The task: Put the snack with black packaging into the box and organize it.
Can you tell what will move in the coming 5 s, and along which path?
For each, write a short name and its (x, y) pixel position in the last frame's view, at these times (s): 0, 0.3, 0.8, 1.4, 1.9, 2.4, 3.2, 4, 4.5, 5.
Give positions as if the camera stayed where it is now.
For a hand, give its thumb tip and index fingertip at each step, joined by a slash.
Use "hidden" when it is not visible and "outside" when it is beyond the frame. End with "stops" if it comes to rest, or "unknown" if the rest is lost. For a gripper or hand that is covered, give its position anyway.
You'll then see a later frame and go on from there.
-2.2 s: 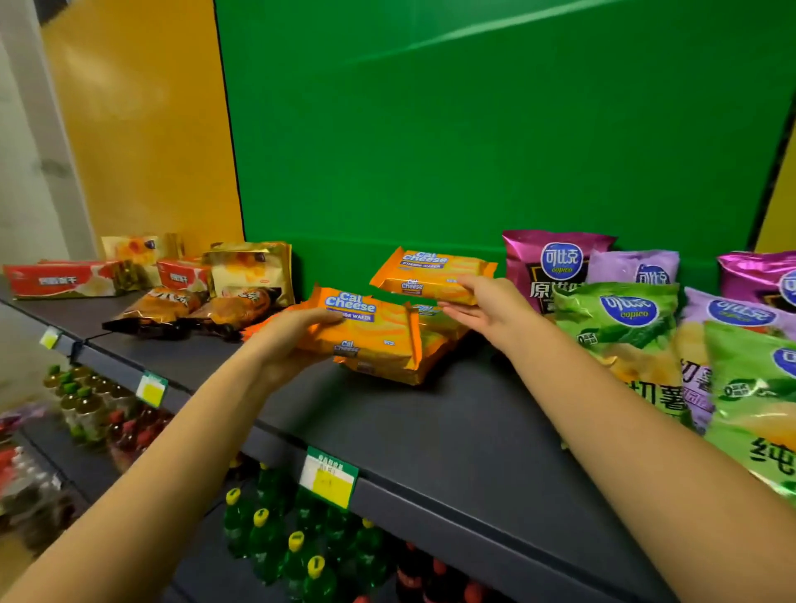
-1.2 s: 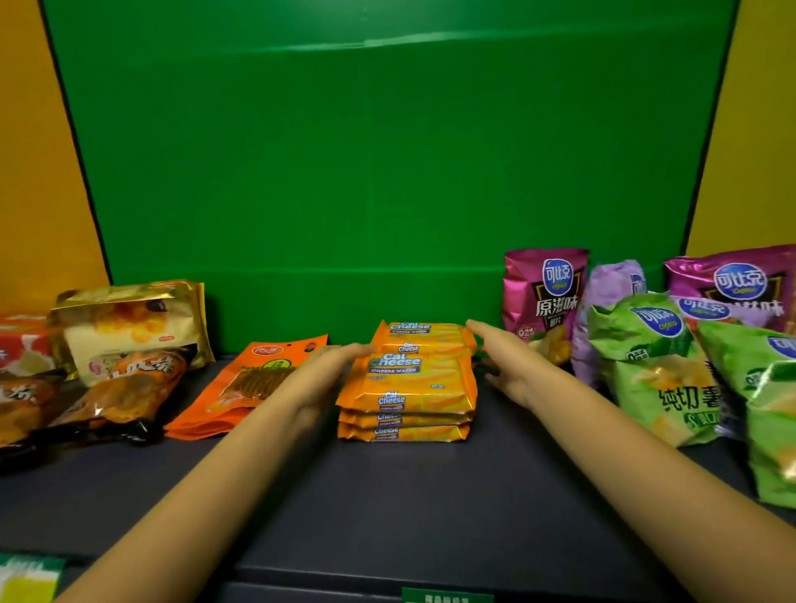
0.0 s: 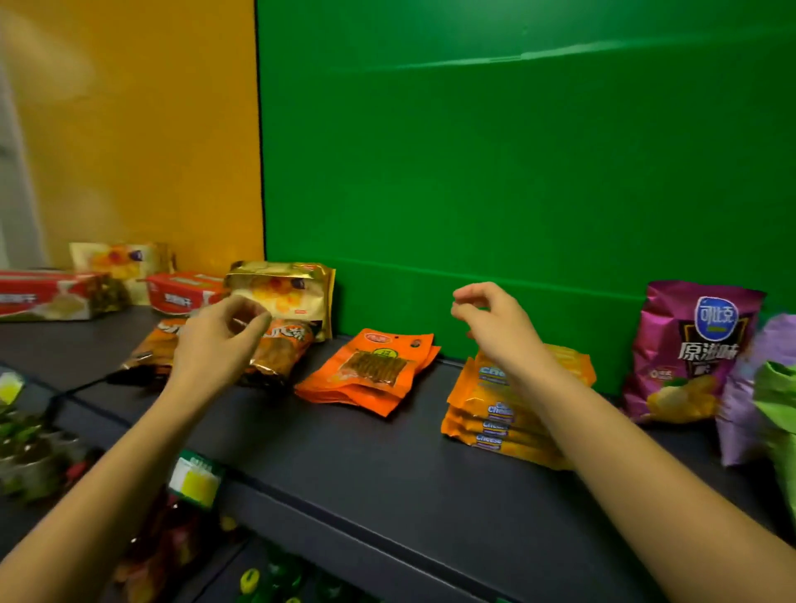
orange and black snack bag: (155, 351) (155, 351) (160, 350) (159, 323) (348, 291) outside hidden hidden hidden hidden
orange and black snack bag: (279, 349) (279, 349) (269, 357) (258, 327) (506, 345) hidden hidden hidden hidden hidden
left hand: (271, 309)/(270, 315) (145, 330)/(128, 349) (180, 338)/(166, 353) (164, 328)/(153, 302) (349, 308)/(355, 276) outside unknown
right hand: (450, 307)/(446, 293) (338, 321)/(341, 312) (245, 324)/(297, 325) (228, 328)/(289, 307) (457, 347)/(560, 317) unknown

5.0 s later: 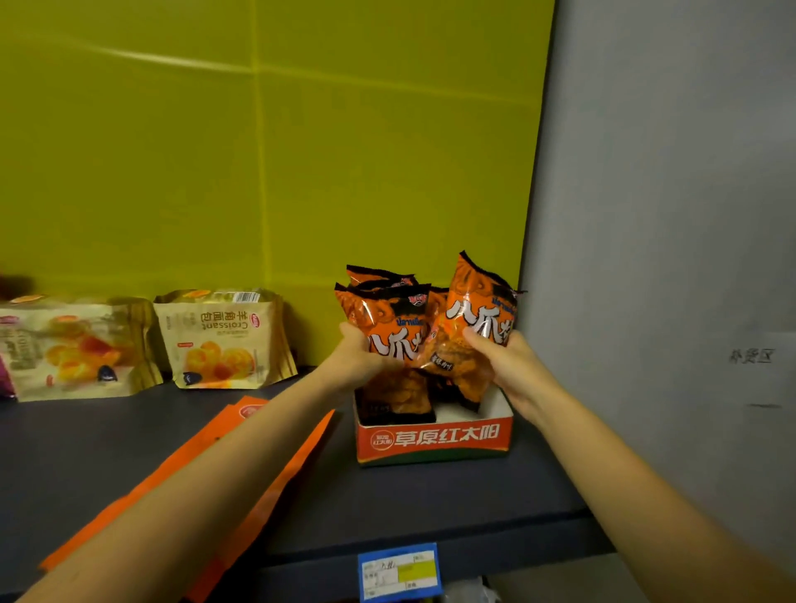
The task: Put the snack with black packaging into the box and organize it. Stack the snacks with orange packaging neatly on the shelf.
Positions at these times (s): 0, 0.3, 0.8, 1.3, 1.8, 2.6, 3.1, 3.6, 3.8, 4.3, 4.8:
orange and black snack bag: (468, 329) (461, 350) (453, 356) (456, 355) (456, 355) (456, 355) (456, 355) hidden hidden hidden hidden
orange spicy strip packet: (185, 547) (185, 547) (185, 547) (185, 547) (185, 547) (223, 555) (125, 486) outside hidden hidden hidden
orange spicy strip packet: (224, 454) (224, 454) (224, 454) (224, 454) (224, 454) (273, 469) (269, 450) outside outside outside outside
left hand: (403, 357)/(365, 328) (405, 356)/(379, 327) (406, 351)/(376, 335) (189, 408)/(180, 433) (129, 472)/(146, 477) (213, 489)/(194, 486) (141, 477)/(142, 454) outside unknown
right hand: (458, 330)/(469, 315) (448, 364)/(483, 324) (439, 371)/(480, 322) (394, 368)/(385, 357) (272, 462)/(306, 487) (313, 449)/(326, 448) (311, 414)/(316, 413) (34, 409)/(48, 408) outside outside outside

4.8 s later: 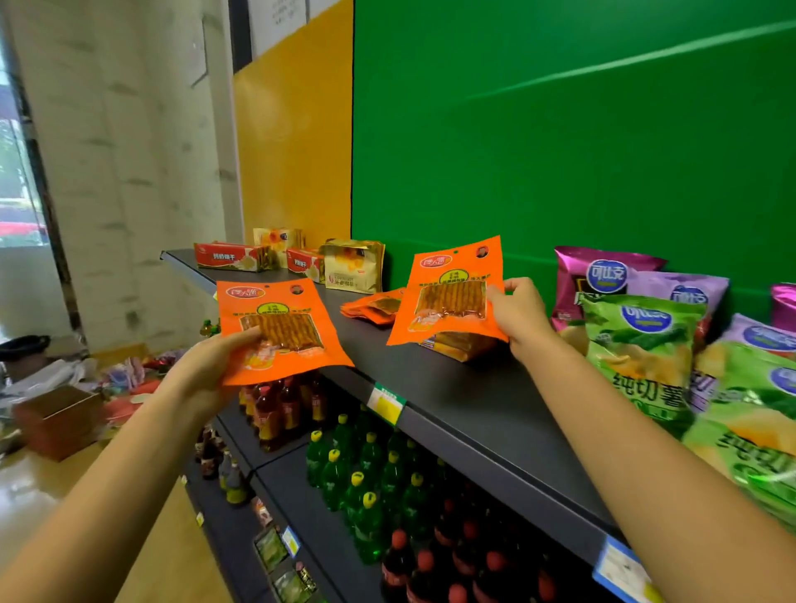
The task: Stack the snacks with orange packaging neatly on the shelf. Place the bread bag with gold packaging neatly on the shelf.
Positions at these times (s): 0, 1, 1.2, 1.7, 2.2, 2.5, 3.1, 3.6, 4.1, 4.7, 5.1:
orange spicy strip packet: (280, 329) (359, 279) (378, 289) (387, 312) (385, 318) (381, 314) (365, 304) (359, 301) (358, 301) hidden hidden
orange spicy strip packet: (450, 295) (431, 251) (423, 254) (404, 295) (403, 303) (400, 301) (385, 293) (381, 292) stops
pile of orange spicy strip packets: (376, 307) (376, 307) (376, 307) (376, 307) (377, 327) (378, 325) (368, 317) stops
left hand: (267, 333)/(272, 330) (356, 282)/(356, 279) (376, 289)/(374, 285) (376, 288)/(368, 290) (382, 282)/(390, 291) (379, 276)/(394, 289) (362, 274)/(380, 290) (330, 300)/(369, 284) (333, 307)/(358, 285) (266, 281)/(270, 276) (231, 284)/(231, 282)
right hand: (489, 280)/(490, 285) (443, 247)/(440, 249) (434, 248)/(429, 250) (408, 286)/(419, 286) (412, 296)/(416, 304) (409, 293)/(400, 297) (377, 292)/(383, 292) (363, 313)/(386, 300) (362, 313)/(397, 295) (331, 284)/(336, 279) (322, 268)/(328, 261)

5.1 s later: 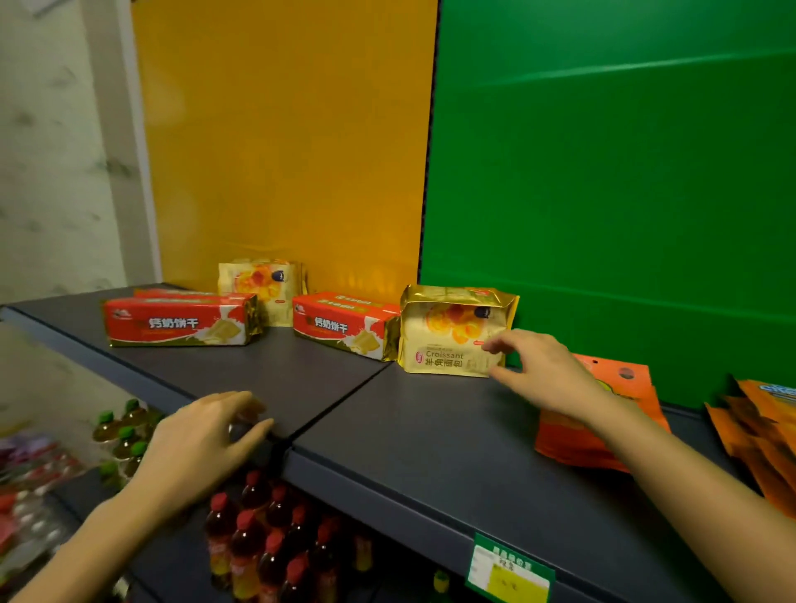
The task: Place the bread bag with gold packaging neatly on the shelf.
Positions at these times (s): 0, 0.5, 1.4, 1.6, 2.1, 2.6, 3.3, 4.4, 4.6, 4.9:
gold croissant bag: (262, 288) (262, 288) (265, 289) (268, 289) (263, 255) (307, 217) outside hidden hidden hidden
gold croissant bag: (455, 331) (455, 331) (446, 349) (436, 345) (448, 342) (507, 301) hidden hidden hidden hidden
left hand: (275, 420)/(266, 410) (216, 348)/(223, 346) (264, 286)/(251, 258) (258, 288)/(252, 268) (255, 255)/(240, 233) (294, 217)/(288, 174) outside unknown
right hand: (484, 366)/(479, 345) (423, 327)/(447, 270) (428, 337)/(428, 296) (411, 342)/(423, 298) (437, 340)/(454, 288) (495, 306)/(544, 240) unknown

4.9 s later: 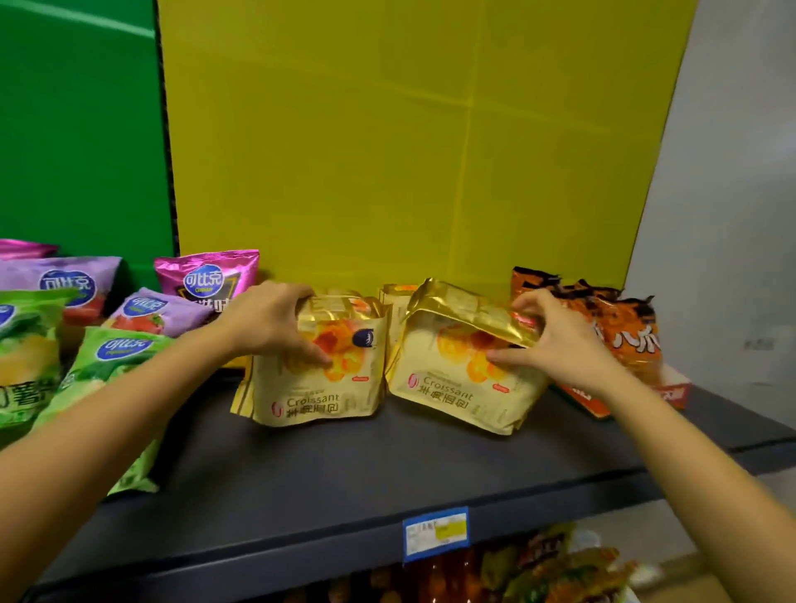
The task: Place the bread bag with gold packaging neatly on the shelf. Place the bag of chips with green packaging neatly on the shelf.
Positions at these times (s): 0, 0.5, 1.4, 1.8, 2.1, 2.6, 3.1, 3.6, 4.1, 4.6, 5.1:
gold croissant bag: (313, 361) (316, 359) (321, 351) stops
gold croissant bag: (466, 358) (448, 355) (439, 345) stops
green chip bag: (27, 361) (27, 361) (27, 361) (27, 361) (27, 361) (27, 361) (0, 380) (13, 357) (19, 357) (49, 363) outside
green chip bag: (109, 398) (109, 398) (109, 398) (109, 398) (109, 398) (109, 398) (102, 419) (109, 357) (116, 348) (157, 350) (167, 349)
lavender chip bag: (65, 283) (65, 283) (65, 283) (65, 283) (65, 283) (65, 283) (65, 283) (66, 267) (65, 268) (101, 274) (36, 284)
lavender chip bag: (155, 315) (155, 315) (155, 315) (155, 315) (155, 315) (155, 315) (155, 315) (148, 330) (140, 345) (131, 362) (135, 347)
magenta chip bag: (25, 249) (25, 249) (25, 249) (25, 249) (25, 249) (25, 249) (25, 249) outside outside outside outside
magenta chip bag: (209, 281) (209, 281) (209, 281) (209, 281) (209, 281) (209, 281) (209, 281) (222, 286) (226, 284) (226, 270) (221, 265)
left hand: (335, 363)/(316, 309) (332, 351)/(323, 292) (339, 325)/(306, 312) (322, 325)/(294, 305) (277, 309)/(268, 302) (6, 378)/outside outside/(13, 365) outside/(18, 343) outside/(33, 352) outside/(38, 347) outside
right hand: (482, 357)/(508, 306) (459, 345)/(458, 302) (451, 334)/(474, 314) (459, 330)/(501, 297) (470, 296)/(466, 267) (229, 380)/(241, 372) (80, 389)/(94, 394) (81, 345)/(119, 337) (104, 336)/(121, 332) (135, 339)/(153, 328) (158, 344)/(169, 332)

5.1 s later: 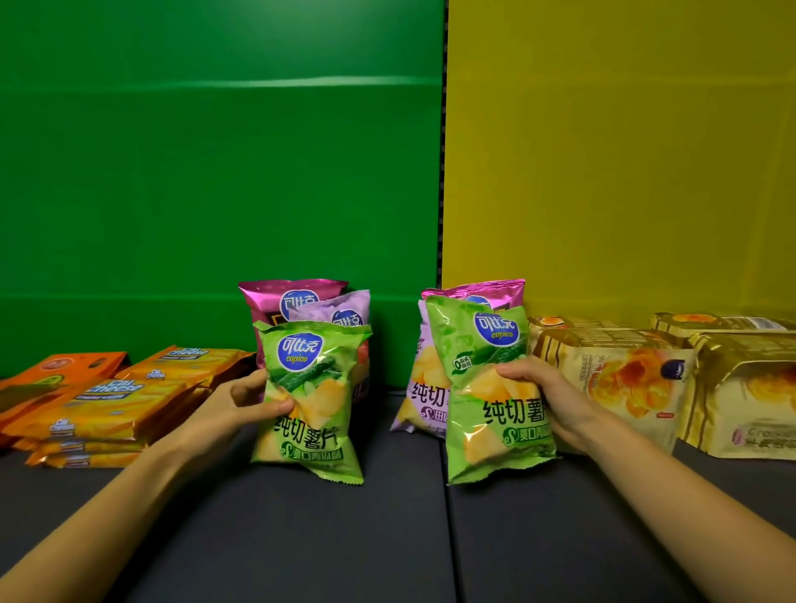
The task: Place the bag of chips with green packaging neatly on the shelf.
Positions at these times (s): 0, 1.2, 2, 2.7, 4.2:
green chip bag: (310, 400) (323, 386) (345, 403) (325, 419) (344, 435)
green chip bag: (493, 389) (463, 385) (454, 420) (459, 416) (466, 430)
lavender chip bag: (340, 317) (365, 327) (361, 314) (353, 320) (354, 331)
lavender chip bag: (428, 379) (405, 370) (437, 323) (410, 366) (428, 355)
magenta chip bag: (289, 305) (317, 300) (311, 308) (302, 309) (314, 311)
magenta chip bag: (483, 296) (462, 295) (461, 305) (455, 307) (467, 312)
left hand: (289, 428)/(307, 378) (310, 399)/(318, 365) (352, 424)/(334, 382) (331, 439)/(324, 391) (336, 443)/(307, 391)
right hand: (506, 387)/(483, 370) (470, 373)/(462, 346) (448, 397)/(459, 381) (443, 382)/(476, 357) (465, 406)/(495, 368)

